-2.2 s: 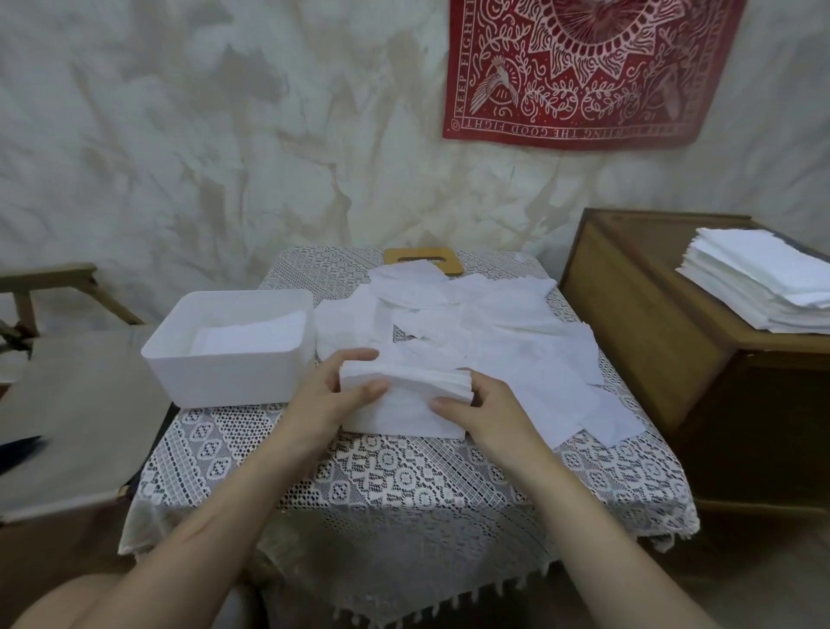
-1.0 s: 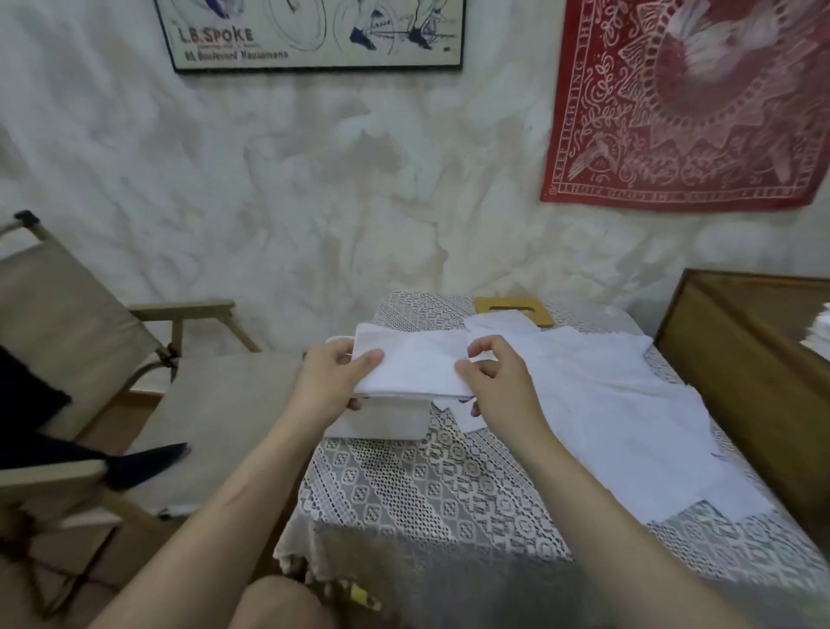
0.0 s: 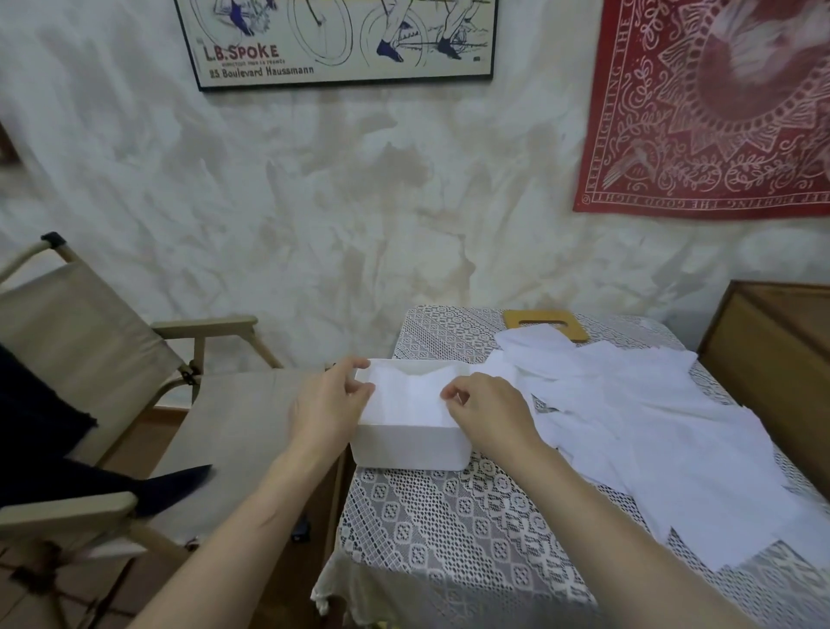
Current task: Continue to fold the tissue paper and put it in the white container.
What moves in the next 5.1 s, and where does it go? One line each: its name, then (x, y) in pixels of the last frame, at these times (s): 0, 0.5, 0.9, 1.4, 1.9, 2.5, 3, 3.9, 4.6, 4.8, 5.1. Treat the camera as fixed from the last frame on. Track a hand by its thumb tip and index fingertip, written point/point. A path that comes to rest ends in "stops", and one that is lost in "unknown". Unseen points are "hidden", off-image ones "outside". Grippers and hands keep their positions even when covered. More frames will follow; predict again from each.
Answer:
stack of folded white tissues: (409, 396) (414, 401) (450, 410) stops
bunch of white tissues: hidden hidden hidden (582, 448) (582, 448) (567, 460) (561, 465) (554, 459) (576, 489) (579, 488) (594, 467)
left hand: (365, 382)/(366, 364) (377, 377)/(369, 363) (447, 389)/(443, 376) (554, 432)/(554, 418) (557, 440)/(555, 426) (534, 450)/(542, 442) (543, 444)/(545, 443) (541, 434)/(532, 403) (552, 434)/(563, 422) (554, 426)/(558, 409) (557, 406)/(544, 403)
right hand: (455, 396)/(442, 392) (457, 398)/(463, 417) (504, 400)/(500, 410) (600, 441)/(594, 445) (598, 446)/(594, 448) (592, 457)/(579, 463) (576, 448)/(560, 438) (570, 421)/(569, 425) (572, 451)/(567, 438) (574, 447)/(578, 450) (599, 430)/(603, 436)

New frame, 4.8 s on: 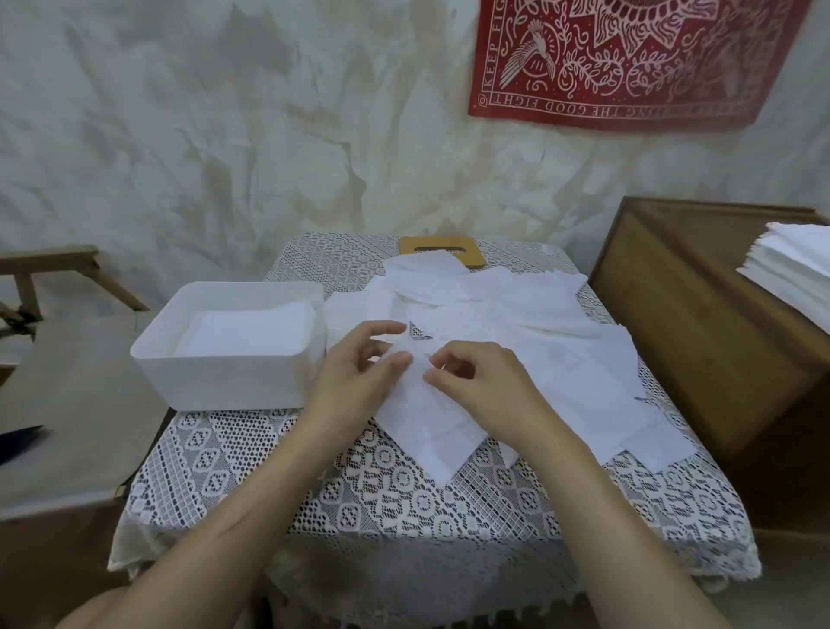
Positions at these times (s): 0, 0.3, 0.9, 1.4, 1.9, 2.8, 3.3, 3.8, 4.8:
bunch of white tissues: (425, 415) (447, 391) (443, 400) (407, 381) (397, 383) (396, 392) stops
left hand: (405, 348)/(408, 329) (403, 325)/(402, 325) (412, 364)/(409, 341) (393, 352)/(399, 345) (386, 355)/(393, 345) (382, 362)/(387, 363) (383, 365)/(390, 362) (381, 368)/(388, 363) (381, 360)/(392, 356)
right hand: (426, 371)/(430, 374) (459, 352)/(462, 358) (454, 366)/(456, 368) (461, 359)/(457, 364) (458, 369)/(465, 358) (457, 383)/(459, 370) (452, 399)/(451, 400) (472, 376)/(475, 362) (458, 358)/(463, 349)

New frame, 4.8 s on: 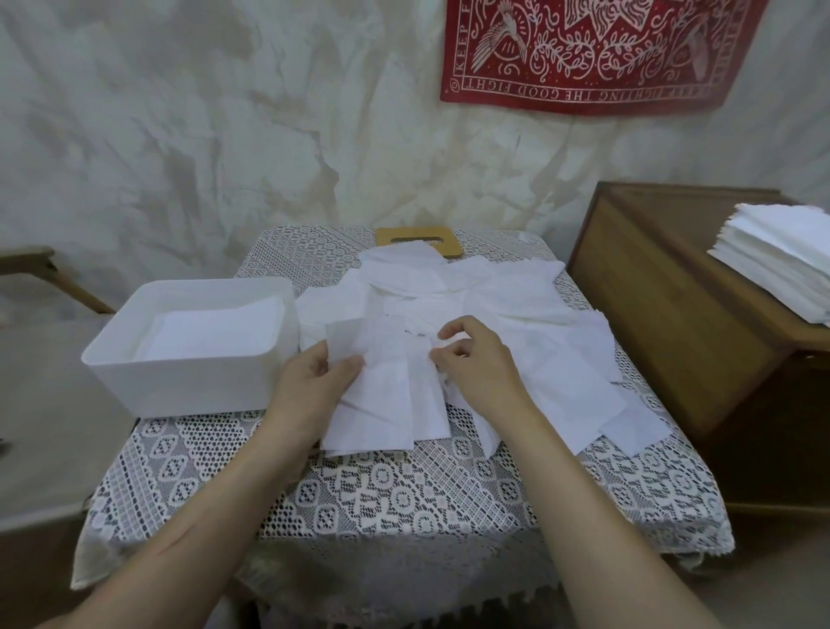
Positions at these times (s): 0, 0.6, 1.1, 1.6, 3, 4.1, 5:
bunch of white tissues: (370, 389) (371, 382) (393, 390) (400, 383) (373, 359) (372, 368) (376, 372)
white tissue sheet: (420, 376) (433, 361) (416, 374) (401, 373) hidden hidden hidden
white tissue sheet: hidden hidden hidden hidden (436, 343) (438, 343) (459, 353)
left hand: (356, 356)/(366, 351) (355, 352)/(368, 349) (373, 348)/(394, 345) (361, 340)/(392, 343) (359, 337)/(369, 335) (357, 342)/(364, 341) (361, 349)/(368, 341)
right hand: (435, 350)/(440, 341) (455, 332)/(456, 345) (445, 345)/(440, 350) (429, 351)/(433, 354) (460, 323)/(459, 328) (446, 337)/(440, 327) (464, 345)/(464, 352)

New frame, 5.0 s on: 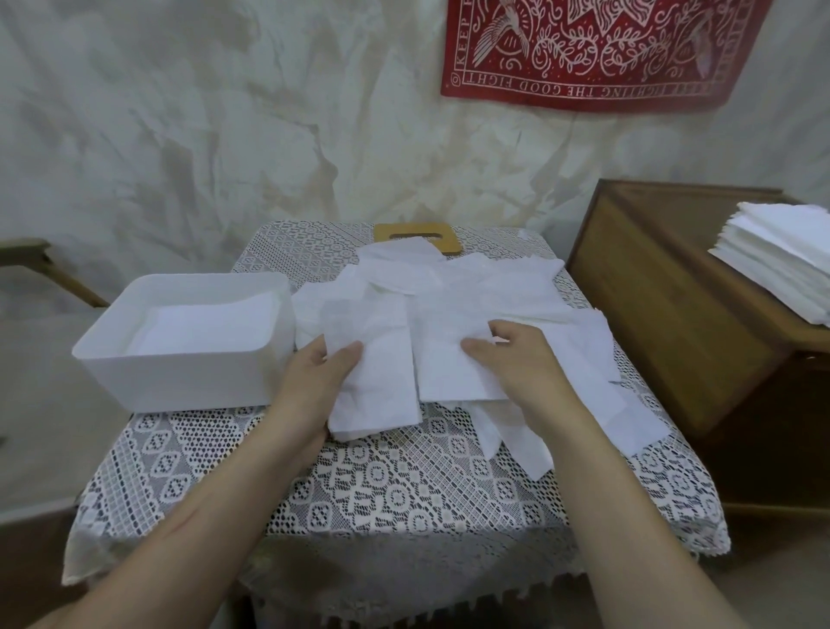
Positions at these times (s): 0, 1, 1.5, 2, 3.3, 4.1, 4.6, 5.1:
bunch of white tissues: (372, 368) (373, 376) (394, 371) (382, 369) (367, 364) (369, 363) (366, 356) (362, 348)
white tissue sheet: (456, 350) (408, 361) (397, 362) (382, 366) hidden hidden hidden hidden
white tissue sheet: hidden hidden hidden hidden (434, 357) (440, 359) (435, 352) (435, 327)
left hand: (357, 345)/(364, 337) (359, 344)/(377, 342) (347, 331)/(376, 333) (364, 347)/(376, 338) (353, 343)/(360, 339) (354, 343)/(363, 340) (352, 337)/(362, 332) (345, 330)/(355, 321)
right hand: (461, 342)/(462, 350) (437, 335)/(434, 342) (424, 348)/(419, 354) (409, 342)/(413, 347) (439, 347)/(445, 344) (450, 372)/(452, 371) (436, 357)/(440, 350) (455, 321)/(488, 329)

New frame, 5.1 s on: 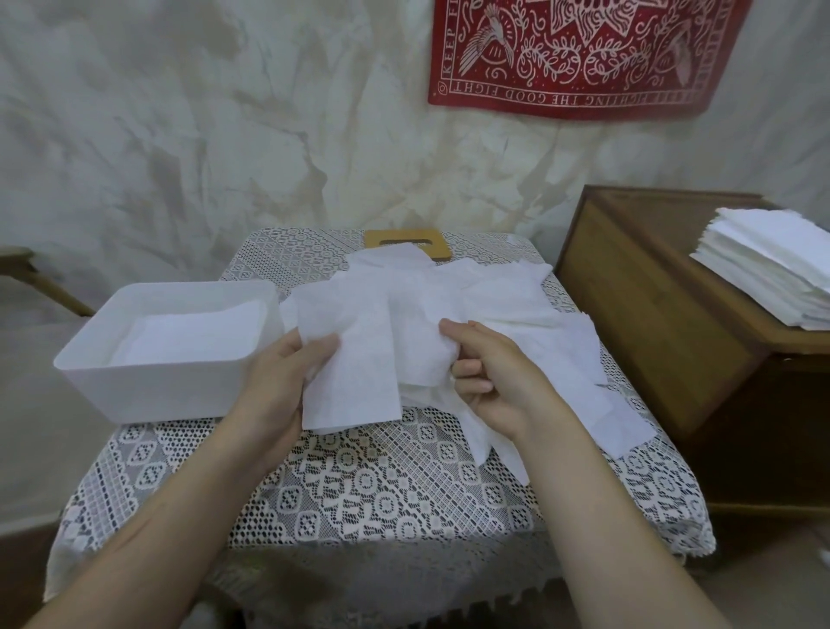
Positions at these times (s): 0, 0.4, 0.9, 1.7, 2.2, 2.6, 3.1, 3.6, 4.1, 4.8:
bunch of white tissues: (350, 355) (358, 370) (362, 371) (364, 379) (378, 374) (371, 369) (354, 362) (355, 365) (359, 361) (368, 368)
white tissue sheet: (423, 333) (429, 358) (436, 364) (403, 359) (379, 365) (370, 366) hidden hidden hidden hidden
white tissue sheet: hidden hidden hidden hidden hidden hidden (423, 356) (417, 352) (452, 372) (454, 373)
left hand: (333, 337)/(343, 328) (344, 353)/(354, 348) (347, 352)/(354, 341) (344, 345)/(364, 337) (342, 327)/(369, 331) (355, 346)/(365, 336) (341, 348)/(346, 337) (342, 351)/(347, 341) (344, 346)/(351, 337) (353, 349)/(362, 337)
right hand: (443, 327)/(475, 335) (424, 356)/(451, 371) (450, 364)/(458, 371) (435, 340)/(432, 342) (410, 349)/(405, 350) (396, 353)/(400, 358) (443, 343)/(446, 333) (434, 334)/(424, 321) (455, 335)/(458, 305) (454, 344)/(466, 360)

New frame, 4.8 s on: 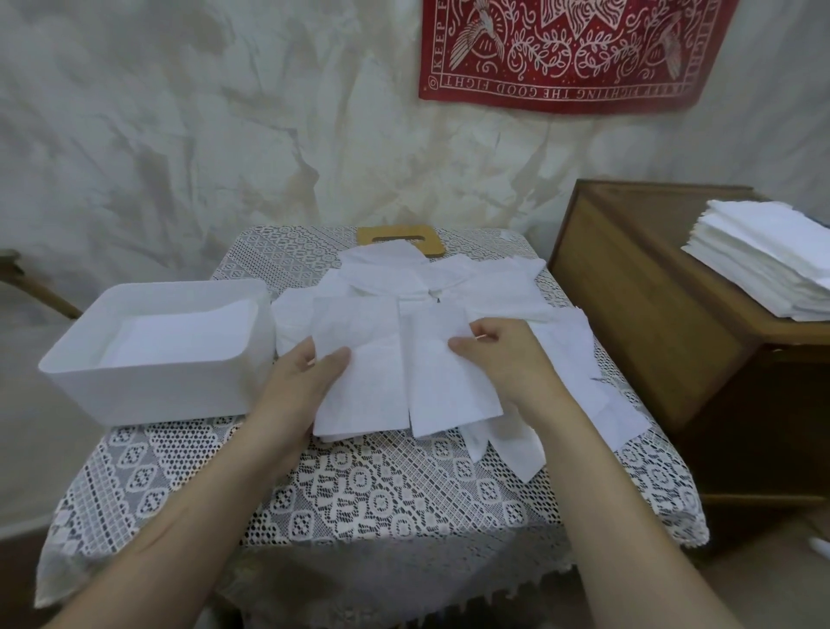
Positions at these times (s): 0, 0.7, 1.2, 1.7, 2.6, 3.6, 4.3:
bunch of white tissues: (361, 366) (363, 374) (379, 372) (372, 367) (358, 357) (356, 370) (354, 364)
white tissue sheet: (447, 370) (403, 368) (380, 368) (372, 367) hidden hidden hidden
white tissue sheet: hidden hidden hidden hidden (418, 346) (429, 351) (426, 361)
right hand: (448, 341)/(460, 356) (417, 339)/(424, 347) (401, 344)/(400, 354) (389, 347)/(394, 361) (436, 336)/(433, 324) (460, 364)/(455, 372) (436, 348)/(435, 340)

